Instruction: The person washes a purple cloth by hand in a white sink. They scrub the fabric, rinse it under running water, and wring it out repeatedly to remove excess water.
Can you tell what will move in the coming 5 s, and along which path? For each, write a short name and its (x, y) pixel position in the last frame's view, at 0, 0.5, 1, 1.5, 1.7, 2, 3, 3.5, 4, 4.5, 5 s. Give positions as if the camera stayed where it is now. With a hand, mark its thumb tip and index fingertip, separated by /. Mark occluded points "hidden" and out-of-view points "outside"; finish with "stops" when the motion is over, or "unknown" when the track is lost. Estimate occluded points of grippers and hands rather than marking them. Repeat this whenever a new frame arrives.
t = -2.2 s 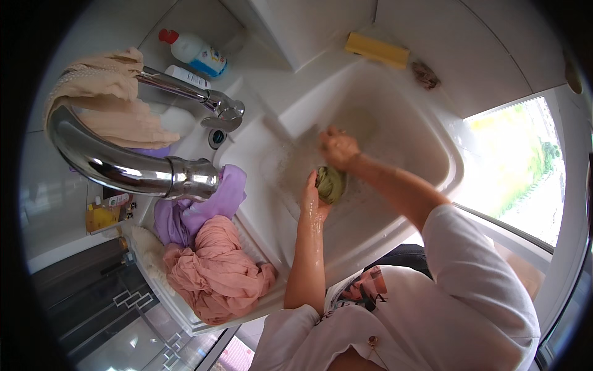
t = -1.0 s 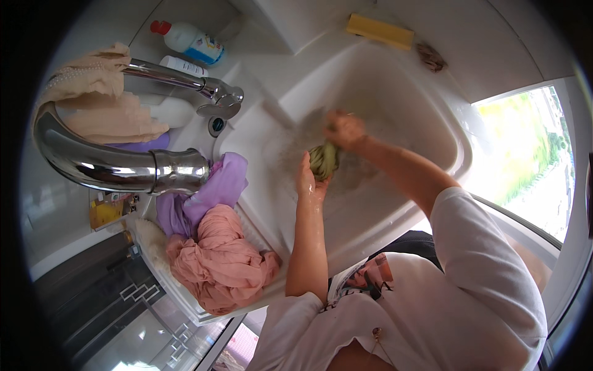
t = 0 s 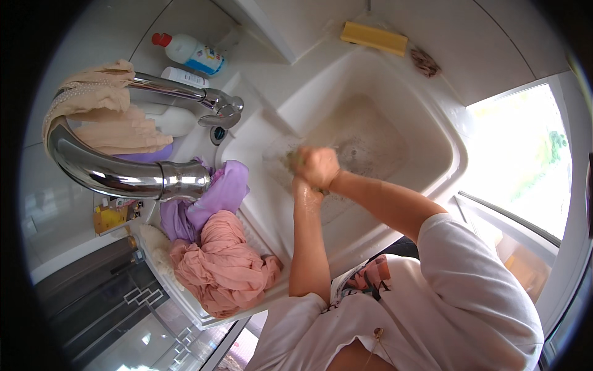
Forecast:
small green cloth: (297, 161) (328, 168) (293, 172) (331, 160) (327, 165) (300, 169) (315, 174) (327, 175) (318, 175) (325, 167) (318, 184)
left hand: (304, 160)/(313, 157) (306, 164)/(319, 165) (289, 149)/(303, 148) (300, 172)/(311, 174) (306, 163)/(324, 160) (289, 166)/(307, 155) (307, 169)/(320, 164) (308, 154)/(324, 152) (337, 179)/(333, 163) (345, 177)/(334, 169) (325, 185)/(331, 193)
right hand: (295, 166)/(301, 160) (333, 144)/(340, 128) (285, 186)/(289, 177) (351, 131)/(357, 110) (331, 154)/(333, 141) (294, 192)/(295, 179) (319, 168)/(316, 157) (319, 143)/(308, 152) (300, 159)/(296, 147) (310, 146)/(316, 150) (316, 171)/(294, 159)

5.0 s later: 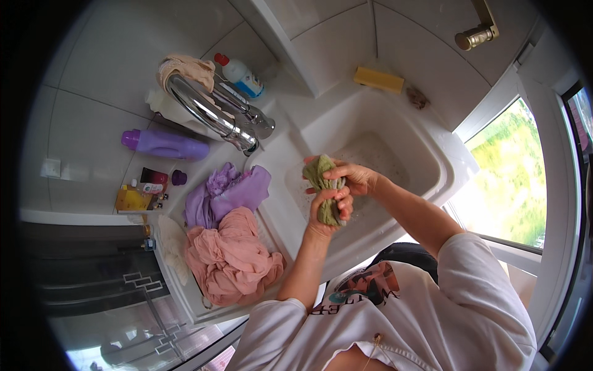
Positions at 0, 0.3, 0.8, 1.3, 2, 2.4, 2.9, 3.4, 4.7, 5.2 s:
small green cloth: (325, 187) (331, 190) (338, 191) (321, 196) (319, 233) (314, 229) (314, 228) stops
round metal drain stopper: hidden hidden hidden hidden (352, 184) (358, 151) (373, 153) (374, 148) (371, 145) (371, 143)
left hand: (331, 190)/(335, 197) (350, 194)/(349, 200) (352, 196)/(346, 198) (330, 214)/(323, 214) (314, 239)/(308, 233) (311, 234)/(306, 232) (311, 234)/(304, 231) stops
right hand: (324, 173)/(309, 167) (299, 174)/(310, 181) (330, 167)/(332, 171) (342, 177)/(350, 169) (353, 190)/(356, 185) (362, 162)/(357, 154) (378, 169)/(371, 158) (378, 162)/(372, 152) stops

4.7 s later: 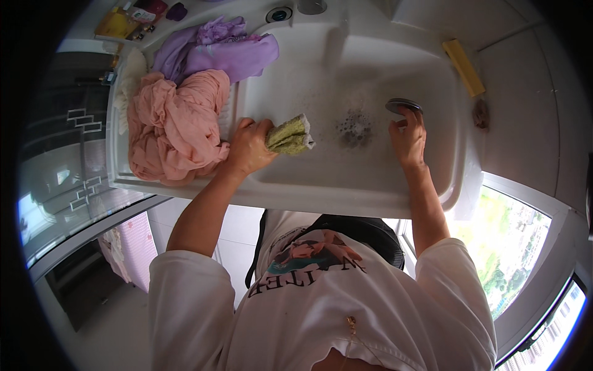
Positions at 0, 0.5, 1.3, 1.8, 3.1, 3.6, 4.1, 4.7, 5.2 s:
small green cloth: (289, 136) (290, 136) (289, 133) outside outside stops
round metal drain stopper: (404, 106) (405, 104) (401, 106) (401, 111) (403, 113) (397, 120) (410, 154) (414, 163) (414, 162)
chrome faucet handle: (311, 6) (311, 6) (311, 6) (311, 6) (311, 6) (311, 6) (311, 6) outside outside
left hand: (278, 142)/(271, 133) (278, 142)/(271, 133) (279, 140)/(270, 130) (381, 18)/(352, 7) (278, 141)/(272, 134) (279, 139)/(273, 132) (303, 52)/(283, 31) outside (306, 22)/(306, 15)
right hand: (394, 124)/(399, 108) (395, 122)/(400, 106) (392, 121)/(398, 107) (395, 124)/(400, 110) (398, 125)/(401, 114) (395, 125)/(399, 120) (406, 160)/(409, 157) (409, 168)/(412, 167) (408, 168)/(412, 166)

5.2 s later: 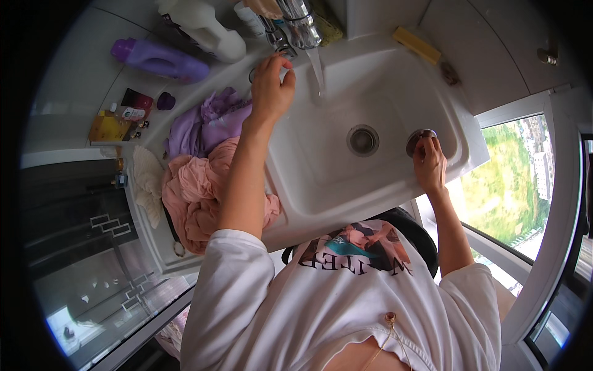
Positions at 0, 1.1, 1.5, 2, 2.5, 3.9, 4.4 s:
curved chrome faucet spout: (297, 15) (227, 18) (233, 16) hidden hidden outside outside
left hand: (290, 71)/(288, 65) (252, 32)/(260, 21) (257, 33)/(270, 17) outside outside (339, 76)/(341, 85) (397, 131)/(399, 137)

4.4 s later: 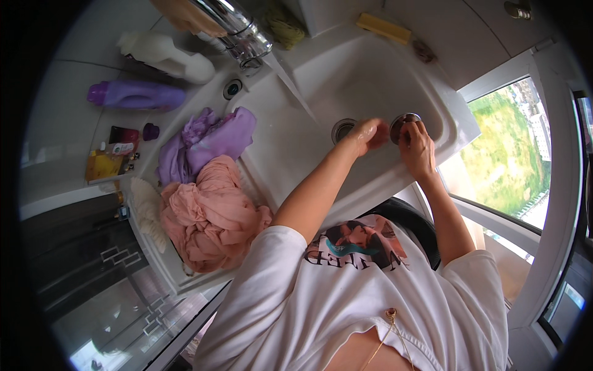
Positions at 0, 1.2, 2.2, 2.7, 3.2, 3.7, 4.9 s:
purple cloth: (207, 142) (207, 142) (207, 142) (207, 137) (95, 143) (91, 175) (341, 141)
round metal drain stopper: (405, 127) (346, 138) (349, 135) stops
left hand: (378, 120)/(382, 125) (310, 173)/(316, 174) (246, 136)/(207, 114) (203, 142)/(182, 129) (80, 164)/(75, 165) (62, 220)/(57, 170) (317, 164)/(307, 162)
right hand: (404, 134)/(405, 130) (349, 140)/(350, 140) (342, 139)/(339, 124) (362, 153)/(359, 140) (350, 153)/(347, 140) (230, 197)/(228, 114) (380, 128)/(394, 101)

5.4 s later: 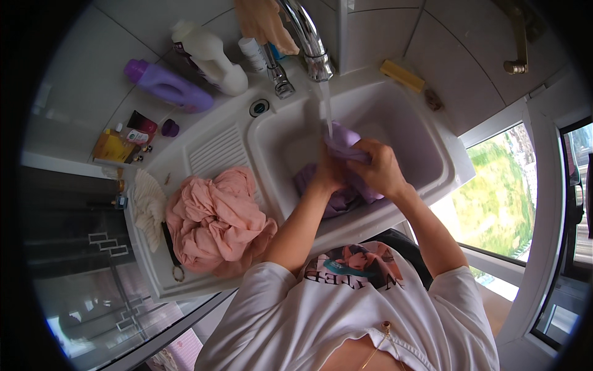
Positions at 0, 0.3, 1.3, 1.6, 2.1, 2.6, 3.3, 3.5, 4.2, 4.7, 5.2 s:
purple cloth: (341, 169) (325, 156) (332, 161) (323, 164) (315, 159) (320, 159) (317, 162) (314, 165) (317, 165) (325, 164) (334, 159)
left hand: (325, 134)/(358, 143) (285, 115)/(319, 112) (313, 138)/(339, 137) (318, 134)/(334, 132) (313, 143)/(328, 139) (313, 137)/(335, 145) (310, 138)/(326, 133) (322, 147)/(335, 142) (322, 141)/(335, 146) (363, 171)/(356, 157) (304, 138)/(336, 135)
right hand: (356, 162)/(355, 148) (341, 168)/(341, 150) (340, 142)/(347, 124) (335, 149)/(346, 131) (314, 159)/(326, 143) (318, 167)/(325, 148) (309, 172)/(317, 150) (318, 156)/(325, 141) (322, 157)/(329, 148) (332, 155)/(346, 147) (348, 166)/(348, 148)

